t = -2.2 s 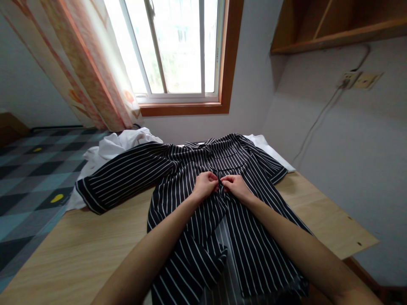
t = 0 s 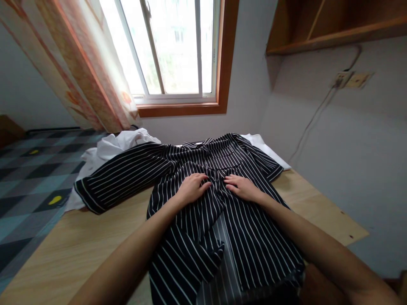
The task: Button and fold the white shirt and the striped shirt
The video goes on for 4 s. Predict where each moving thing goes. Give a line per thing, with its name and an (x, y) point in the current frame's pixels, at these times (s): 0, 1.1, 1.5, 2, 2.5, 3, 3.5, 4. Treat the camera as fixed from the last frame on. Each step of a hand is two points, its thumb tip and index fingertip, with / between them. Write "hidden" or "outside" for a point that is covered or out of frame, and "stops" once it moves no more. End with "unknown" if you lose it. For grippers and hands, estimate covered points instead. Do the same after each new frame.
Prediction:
black shirt with white stripes: (217, 200) (219, 202) (220, 203) (220, 201) (220, 204) (216, 201) (210, 194) (208, 191)
left hand: (211, 184)/(209, 178) (213, 257)/(206, 262) (213, 296)/(207, 297) (227, 266)/(222, 251) (226, 267)/(228, 269) (180, 169)/(174, 160) (151, 150)/(145, 148) (123, 116)/(121, 117)
right hand: (226, 185)/(223, 180) (248, 282)/(239, 261) (278, 238)/(274, 239) (266, 280)/(262, 282) (251, 203)/(250, 203) (248, 154)/(250, 147) (245, 148)/(246, 149) (251, 133)/(250, 134)

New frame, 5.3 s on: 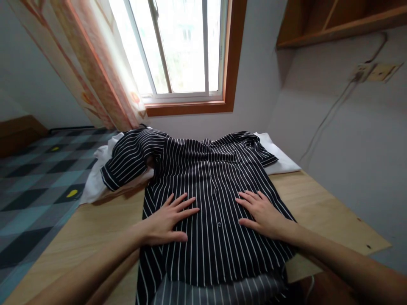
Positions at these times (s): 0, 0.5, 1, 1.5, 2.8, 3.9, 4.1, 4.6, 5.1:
left hand: (191, 238)/(200, 210) (215, 198)/(211, 197) (210, 196)/(208, 197) (209, 197)/(207, 198) (216, 192)/(215, 195) (216, 193)/(214, 198) (215, 193)/(213, 198) (216, 190)/(217, 195) (217, 192)/(216, 193)
right hand: (238, 219)/(235, 202) (216, 188)/(217, 184) (217, 191)/(213, 190) (219, 200)/(221, 199) (221, 191)/(227, 184) (220, 191)/(220, 185) (222, 188)/(222, 184) (219, 194)/(219, 188) (219, 194)/(220, 189)

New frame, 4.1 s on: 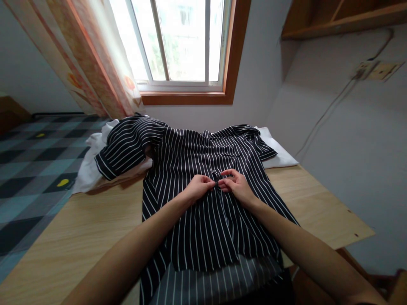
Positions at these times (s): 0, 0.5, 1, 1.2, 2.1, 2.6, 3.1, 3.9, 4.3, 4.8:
left hand: (215, 184)/(213, 189) (216, 182)/(217, 186) (217, 183)/(216, 184) (215, 185)/(215, 184) (214, 186)/(212, 185) (208, 244)/(204, 250) (224, 274)/(211, 260) (224, 221)/(222, 218) (225, 218)/(222, 222) (227, 211)/(224, 215)
right hand: (222, 180)/(222, 175) (219, 185)/(219, 179) (219, 185)/(220, 181) (218, 185)/(219, 181) (227, 182)/(229, 178) (249, 241)/(243, 245) (249, 251)/(250, 246) (232, 212)/(229, 208) (232, 205)/(232, 208) (231, 206)/(230, 198)

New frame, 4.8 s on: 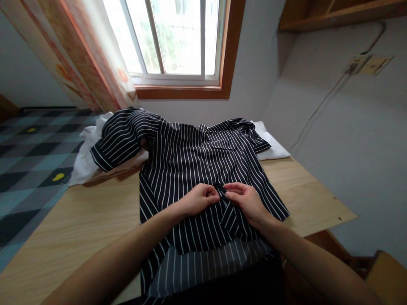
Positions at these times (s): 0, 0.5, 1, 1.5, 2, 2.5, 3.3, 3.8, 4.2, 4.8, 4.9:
black shirt with white stripes: (211, 187) (211, 187) (210, 186) (210, 185) (210, 185) (210, 184) (210, 185) (208, 184) (204, 183) (200, 179) (201, 177)
left hand: (220, 200)/(218, 203) (220, 197)/(217, 202) (220, 196)/(218, 201) (219, 191)/(216, 191) (215, 195)/(214, 191) (217, 195)/(215, 190) (211, 193)/(211, 189) (185, 236)/(183, 243) (171, 239)/(175, 233) (135, 116)/(132, 118) (119, 100)/(115, 103)
right hand: (224, 195)/(224, 187) (222, 196)/(223, 190) (222, 197)/(221, 192) (221, 197)/(218, 198) (220, 198)/(217, 201) (221, 196)/(221, 196) (225, 190)/(230, 188) (268, 222)/(251, 222) (263, 182)/(258, 170) (244, 129)/(245, 128) (254, 123)/(253, 122)

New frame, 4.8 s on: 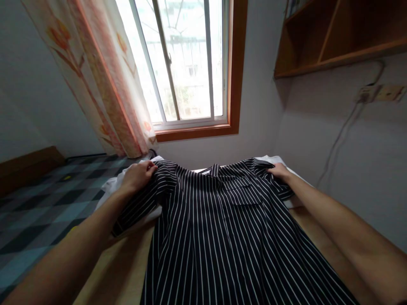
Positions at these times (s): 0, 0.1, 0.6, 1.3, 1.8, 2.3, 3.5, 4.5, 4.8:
black shirt with white stripes: (223, 236) (223, 235) (225, 232) (226, 222) (224, 227) hidden (237, 243) (242, 249) (242, 249)
left hand: (157, 167)/(154, 169) (144, 156)/(141, 158) (158, 155)/(151, 154) (188, 155)/(185, 155) (161, 174)/(148, 166) unknown
right hand: (264, 167)/(266, 165) (275, 160)/(274, 159) (267, 164)/(270, 159) (241, 154)/(241, 152) (228, 194)/(226, 182) (242, 237)/(234, 215) (227, 229)/(226, 208) (212, 243)/(210, 217) (224, 222)/(222, 208)

